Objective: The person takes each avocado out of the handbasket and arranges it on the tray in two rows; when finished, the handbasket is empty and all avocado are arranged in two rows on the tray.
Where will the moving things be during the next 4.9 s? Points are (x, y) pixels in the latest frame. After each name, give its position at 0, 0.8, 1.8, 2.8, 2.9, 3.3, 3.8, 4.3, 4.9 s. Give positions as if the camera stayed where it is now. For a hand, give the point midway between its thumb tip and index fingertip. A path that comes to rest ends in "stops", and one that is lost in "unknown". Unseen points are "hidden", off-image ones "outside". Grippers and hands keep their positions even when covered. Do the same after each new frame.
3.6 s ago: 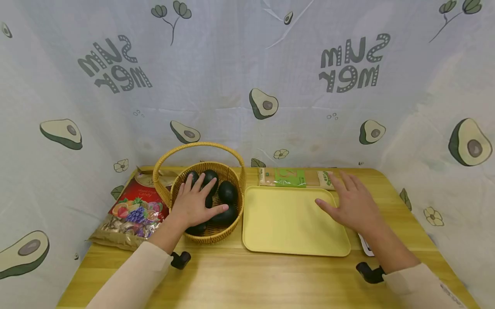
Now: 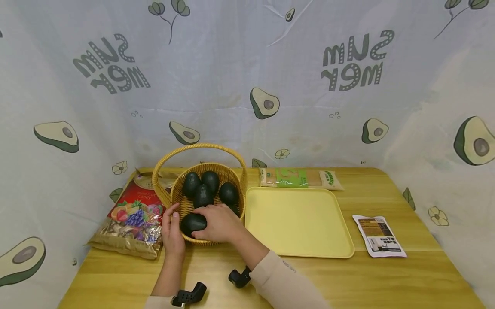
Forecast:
dark green avocado: (194, 225) (201, 208) (250, 184) (259, 195) (258, 195) (256, 197) stops
right hand: (200, 225) (208, 210) (263, 186) (268, 193) (266, 194) (267, 196) (265, 195) (267, 195) (270, 188)

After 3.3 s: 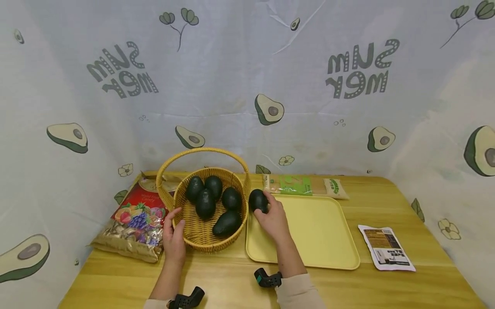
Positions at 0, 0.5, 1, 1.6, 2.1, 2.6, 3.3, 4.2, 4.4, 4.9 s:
dark green avocado: (227, 224) (227, 224) (227, 224) (227, 224) (227, 224) (226, 224) (215, 228) (262, 202) (280, 199) (298, 196)
right hand: (270, 202) (268, 201) (270, 201) (273, 194) (238, 204) (228, 218) (215, 231) (271, 193) (289, 188) (308, 190)

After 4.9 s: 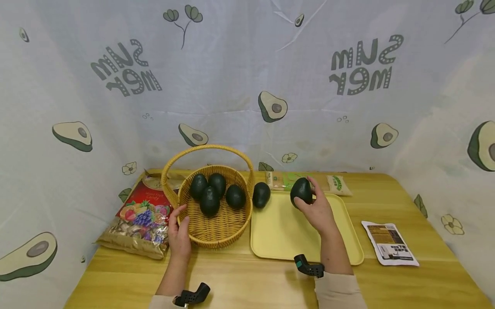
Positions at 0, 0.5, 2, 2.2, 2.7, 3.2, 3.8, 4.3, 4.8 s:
right hand: (311, 187) (308, 195) (313, 194) (316, 188) (289, 184) (249, 203) (224, 211) (215, 196) (214, 199)

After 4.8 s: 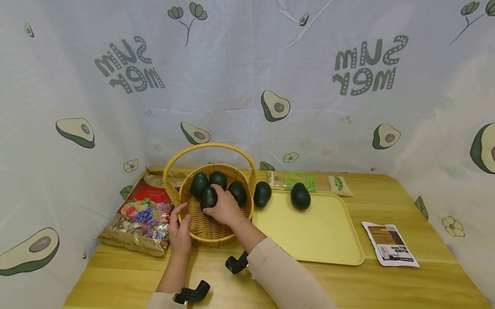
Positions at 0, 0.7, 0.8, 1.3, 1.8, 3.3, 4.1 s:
dark green avocado: (209, 199) (220, 195) (224, 195) (259, 195) (295, 191) (340, 201) (340, 199)
right hand: (215, 198) (225, 191) (229, 192) (266, 191) (305, 187) (354, 202) (354, 202)

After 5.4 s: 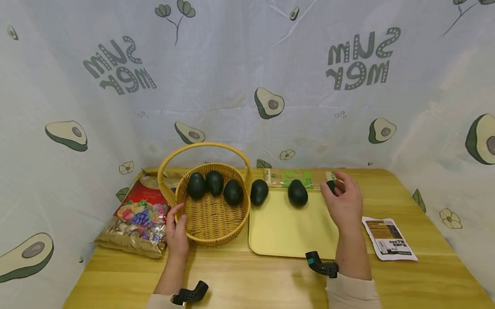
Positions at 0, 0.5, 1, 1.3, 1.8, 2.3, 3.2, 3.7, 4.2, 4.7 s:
dark green avocado: (234, 192) (234, 192) (234, 192) (234, 192) (230, 191) (223, 196) (218, 203) (213, 199) (228, 199) (254, 207)
right hand: (338, 178) (271, 192) (237, 212) (228, 205) (226, 193) (223, 196) (217, 203) (214, 197) (233, 196) (261, 201)

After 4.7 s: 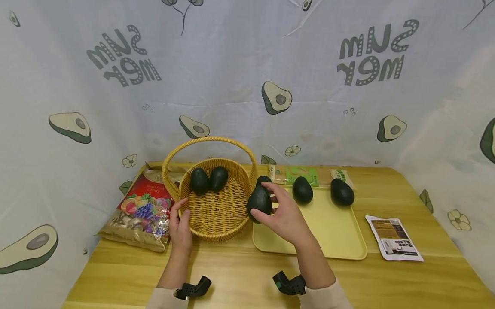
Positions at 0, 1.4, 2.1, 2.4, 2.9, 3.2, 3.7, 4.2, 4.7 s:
dark green avocado: (259, 204) (262, 233) (269, 233) (270, 233) (264, 234) (264, 234) (263, 231) (265, 235) (265, 235)
right hand: (266, 199) (265, 224) (270, 223) (271, 223) (270, 225) (269, 228) (270, 226) (269, 230) (271, 231)

